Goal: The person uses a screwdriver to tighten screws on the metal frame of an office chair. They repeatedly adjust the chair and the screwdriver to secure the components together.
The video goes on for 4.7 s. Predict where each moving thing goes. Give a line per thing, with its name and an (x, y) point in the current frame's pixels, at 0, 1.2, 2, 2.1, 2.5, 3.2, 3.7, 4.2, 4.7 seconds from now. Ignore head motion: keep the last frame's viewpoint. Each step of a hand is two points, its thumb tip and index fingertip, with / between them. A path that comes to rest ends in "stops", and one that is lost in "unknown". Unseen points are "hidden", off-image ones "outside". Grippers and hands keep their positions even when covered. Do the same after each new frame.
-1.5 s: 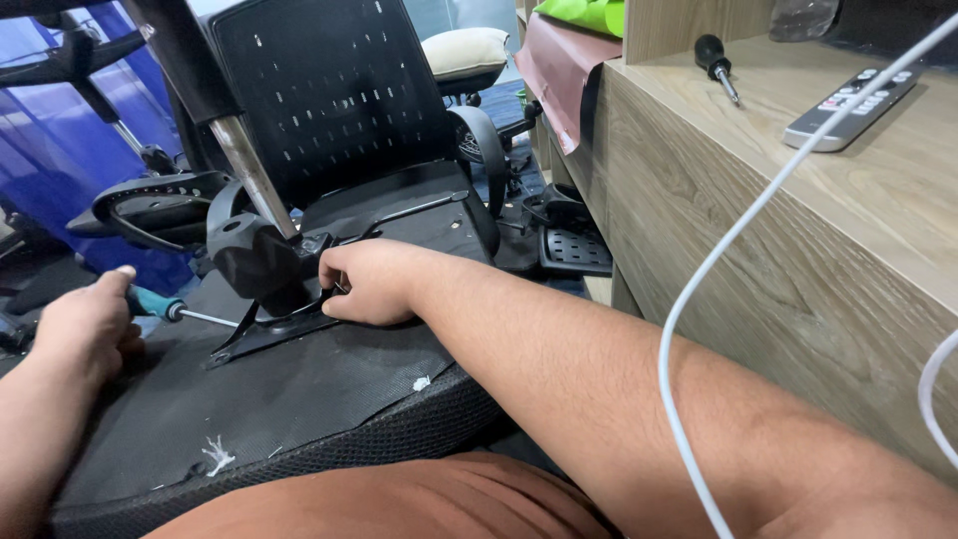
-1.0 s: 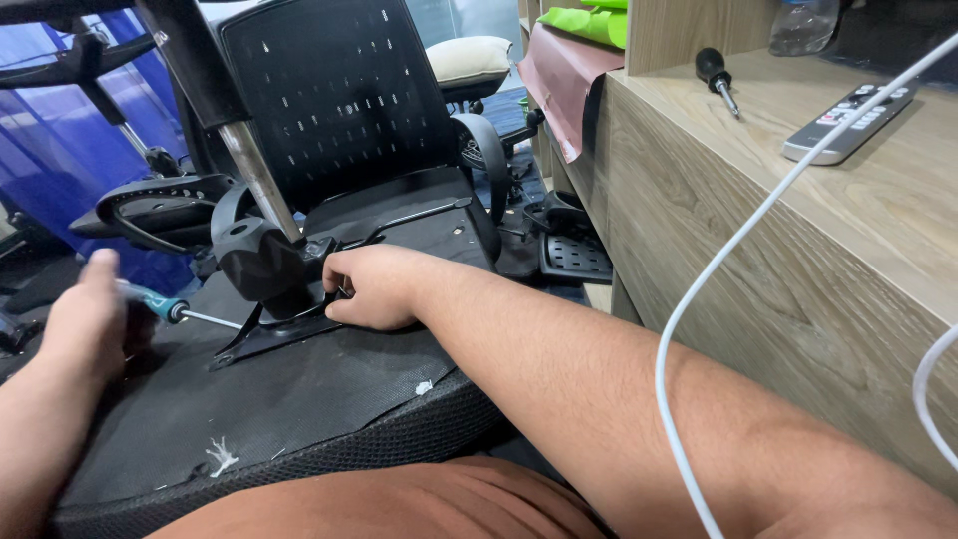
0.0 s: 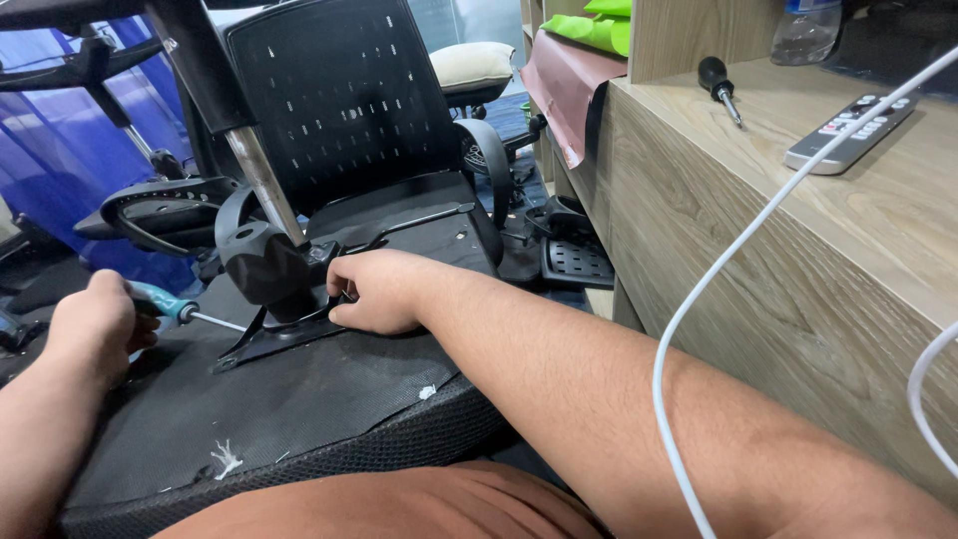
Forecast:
left hand: (119, 281)/(147, 299) (88, 273)/(109, 277) (102, 250)/(126, 282) (122, 262)/(131, 295) (95, 268)/(121, 279) (98, 278)/(123, 284) (125, 275)/(124, 290) (68, 251)/(104, 267) (67, 260)/(84, 262)

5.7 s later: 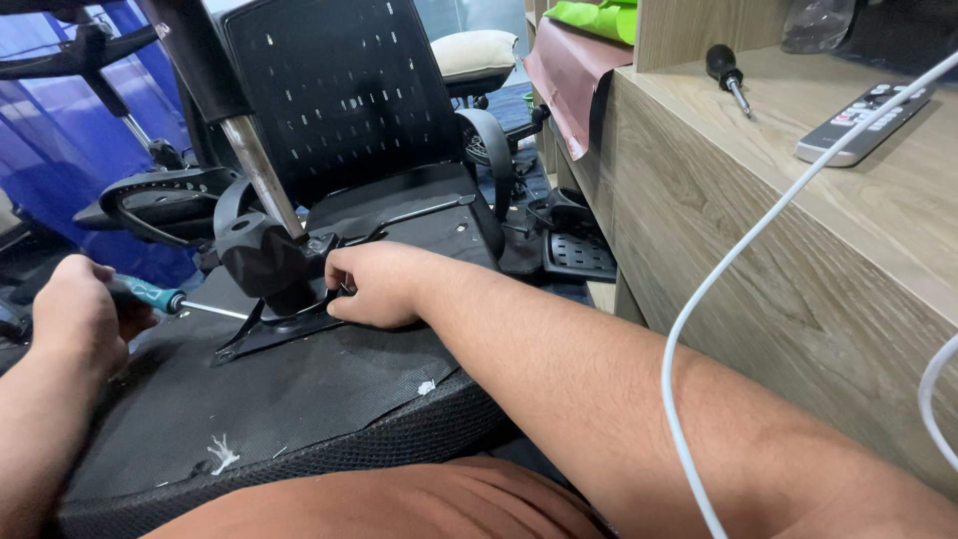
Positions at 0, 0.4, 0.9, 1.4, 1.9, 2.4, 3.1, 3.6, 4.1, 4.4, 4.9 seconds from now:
left hand: (91, 265)/(116, 273) (103, 260)/(123, 279) (99, 253)/(120, 278) (91, 259)/(102, 271) (98, 267)/(120, 279) (97, 261)/(118, 270) (140, 263)/(141, 293) (141, 258)/(144, 292) (147, 266)/(147, 293) (114, 269)/(140, 277) (138, 264)/(138, 287)

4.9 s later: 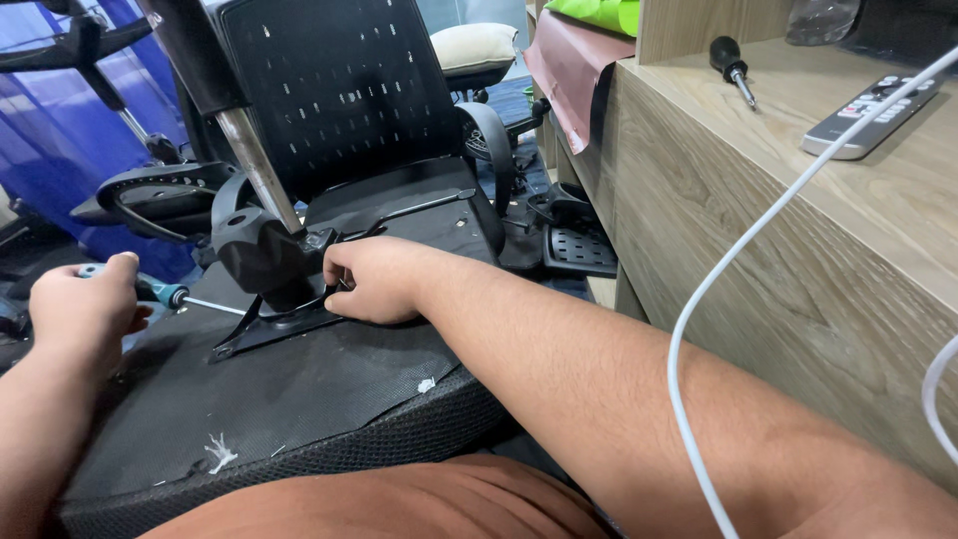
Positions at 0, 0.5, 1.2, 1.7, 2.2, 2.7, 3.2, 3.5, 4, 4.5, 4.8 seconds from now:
teal and grey screwdriver: (165, 293) (160, 290) (164, 299) (161, 290) (162, 279) (158, 283) (88, 181) (123, 173) (278, 239) (344, 160) (366, 167)
left hand: (129, 259)/(129, 283) (86, 249)/(115, 261) (131, 261)/(138, 295) (130, 245)/(127, 267) (136, 240)/(98, 241) (145, 246)/(90, 239) (78, 204)/(55, 196) (155, 199)/(84, 170) (291, 244)/(270, 216) (305, 254)/(294, 227) (337, 257)/(316, 209)
right hand: (333, 308)/(337, 284) (332, 306)/(336, 284) (333, 306)/(336, 284) (334, 306)/(337, 283) (332, 307)/(335, 282) (330, 307)/(333, 282) (331, 308)/(334, 284) (329, 304)/(323, 268) (283, 258)/(251, 167) (317, 181)/(348, 179) (340, 174)/(373, 191)

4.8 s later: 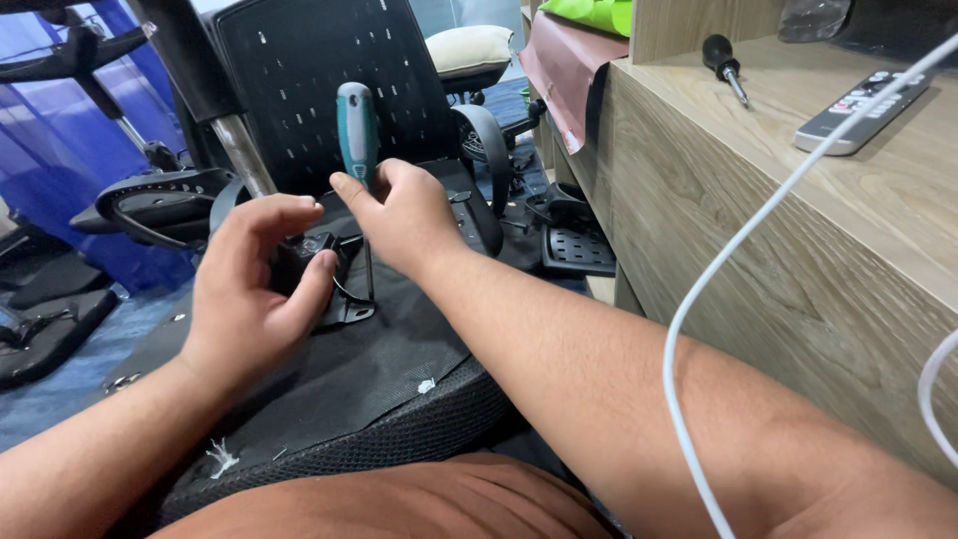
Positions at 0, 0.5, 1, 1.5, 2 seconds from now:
teal and grey screwdriver: (361, 172) (394, 178) (392, 177) (384, 185) (360, 196)
left hand: (333, 262)/(311, 215) (379, 280)/(377, 239) (374, 260)/(372, 274) (375, 279)/(374, 250) (368, 303)/(385, 267)
right hand: (335, 180)/(368, 196) (375, 174)/(415, 148) (380, 166)/(416, 104) (374, 150)/(417, 98) (340, 164)/(375, 101)

